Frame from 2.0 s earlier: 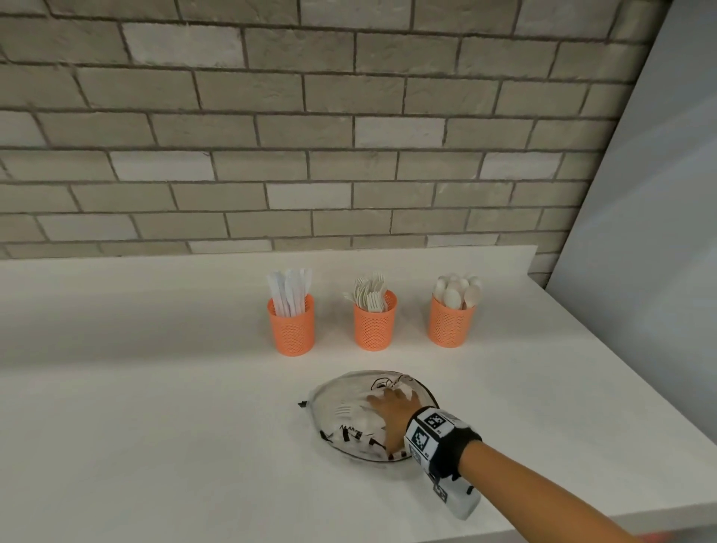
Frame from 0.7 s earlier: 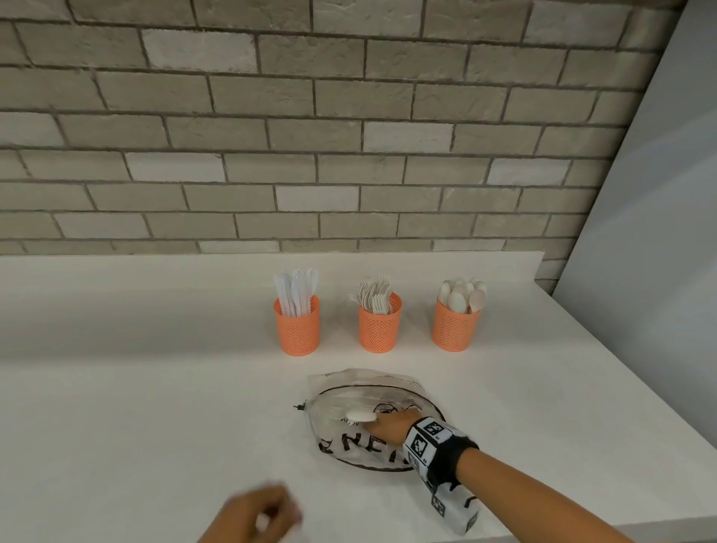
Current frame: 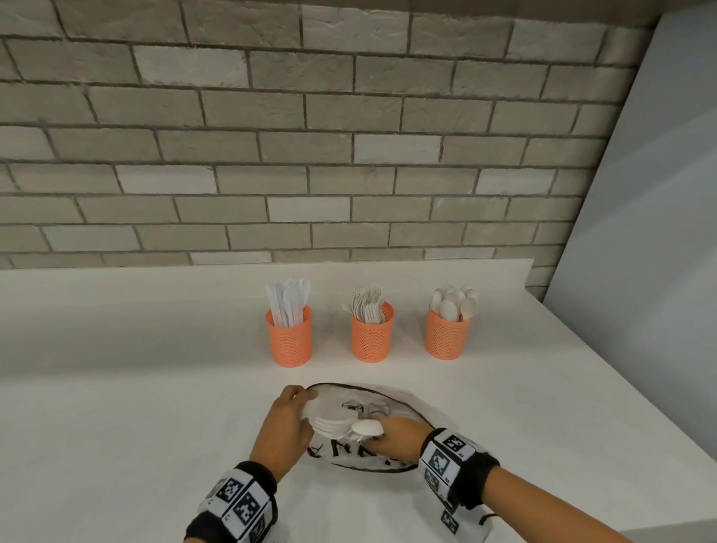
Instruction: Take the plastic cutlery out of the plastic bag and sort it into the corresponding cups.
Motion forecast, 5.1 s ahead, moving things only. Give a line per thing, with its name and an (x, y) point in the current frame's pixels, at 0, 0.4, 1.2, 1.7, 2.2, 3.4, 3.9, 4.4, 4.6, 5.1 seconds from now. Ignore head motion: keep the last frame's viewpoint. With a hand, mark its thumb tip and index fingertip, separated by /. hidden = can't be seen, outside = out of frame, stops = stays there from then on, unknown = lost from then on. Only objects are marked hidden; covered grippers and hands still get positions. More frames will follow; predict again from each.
bunch of white plastic cutlery: (350, 429) (394, 332) (398, 274) (409, 287) (392, 305) (386, 316) (381, 317) (399, 307) (394, 307) (401, 306)
white plastic knife: hidden hidden hidden (399, 274) (374, 276) hidden hidden hidden hidden hidden
bunch of white plastic forks: hidden hidden hidden hidden hidden (386, 312) (365, 311) (360, 298) stops
left hand: (303, 420)/(315, 394) (320, 418)/(326, 401) (379, 318)/(409, 321) (382, 297)/(388, 300) (376, 270)/(370, 271) (285, 298)/(282, 275) (362, 286)/(371, 297) (380, 291)/(381, 300) (385, 295)/(386, 298) (363, 286)/(365, 293)
right hand: (361, 439)/(354, 433) (367, 326)/(373, 334) (375, 265)/(380, 279) (383, 296)/(385, 300) (368, 307)/(371, 305) (373, 310)/(365, 311) (364, 304)/(350, 308) (375, 309)/(371, 302) (375, 311)/(369, 308) (377, 308)/(372, 301)

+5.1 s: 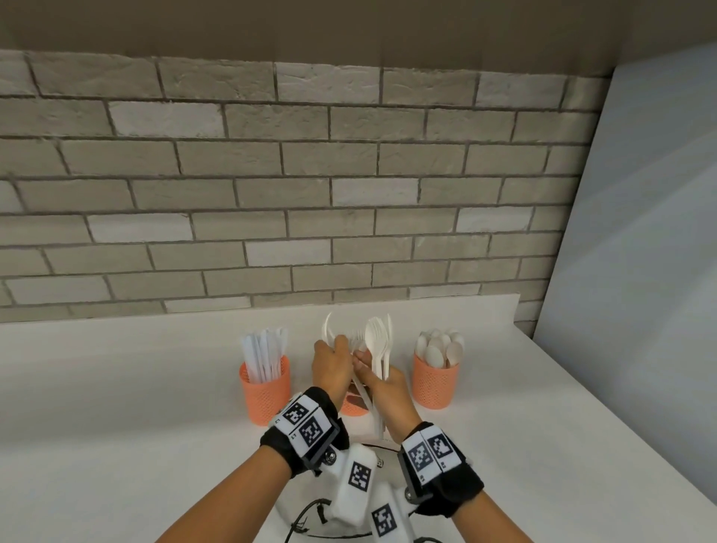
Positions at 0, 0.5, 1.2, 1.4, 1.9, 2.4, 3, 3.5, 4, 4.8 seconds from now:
bunch of white plastic cutlery: (380, 358) (388, 370) (390, 375) (393, 367) (410, 360) (452, 351) (460, 335) stops
bunch of white plastic forks: (339, 354) (347, 350) (342, 355) (340, 364) (345, 361) (334, 289) (368, 319) (363, 333) (364, 344) (363, 349)
left hand: (339, 338)/(343, 344) (376, 351)/(365, 363) (365, 363)/(369, 366) (363, 362)/(370, 365) (352, 349)/(367, 356) (340, 272)/(349, 281) (379, 306)/(376, 313) (371, 329)/(367, 317) (357, 318)/(364, 330) (372, 326)/(354, 318)
right hand: (354, 362)/(349, 354) (373, 359)/(364, 368) (372, 366)/(356, 369) (374, 365)/(368, 359) (398, 359)/(386, 369) (455, 334)/(436, 344) (465, 333)/(449, 342) (464, 331)/(452, 337) (463, 334)/(453, 339) (463, 337)/(456, 344)

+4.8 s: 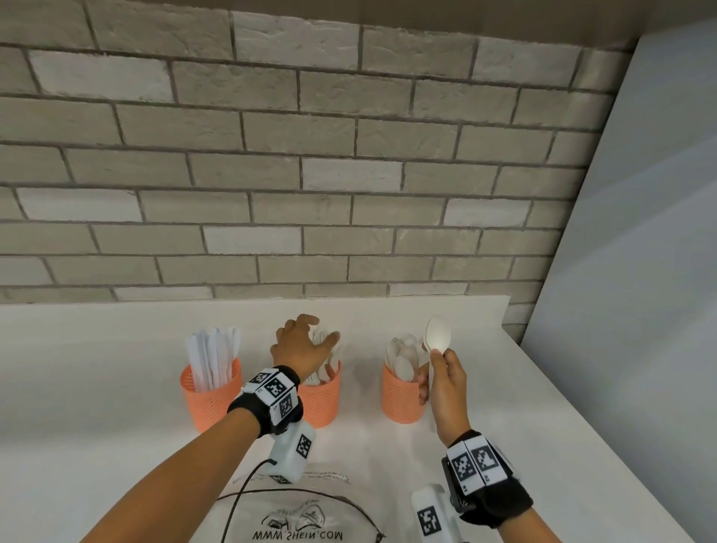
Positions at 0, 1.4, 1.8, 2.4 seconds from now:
bunch of white plastic cutlery: (435, 355) (461, 368) (446, 362) (452, 372)
single white plastic fork: hidden hidden (324, 300) (326, 337)
left hand: (335, 331)/(317, 321) (353, 338)/(351, 337) (314, 288)/(334, 256) (315, 316)/(331, 295)
right hand: (434, 351)/(425, 360) (460, 363)/(445, 366) (447, 356)/(437, 361) (451, 368)/(445, 370)

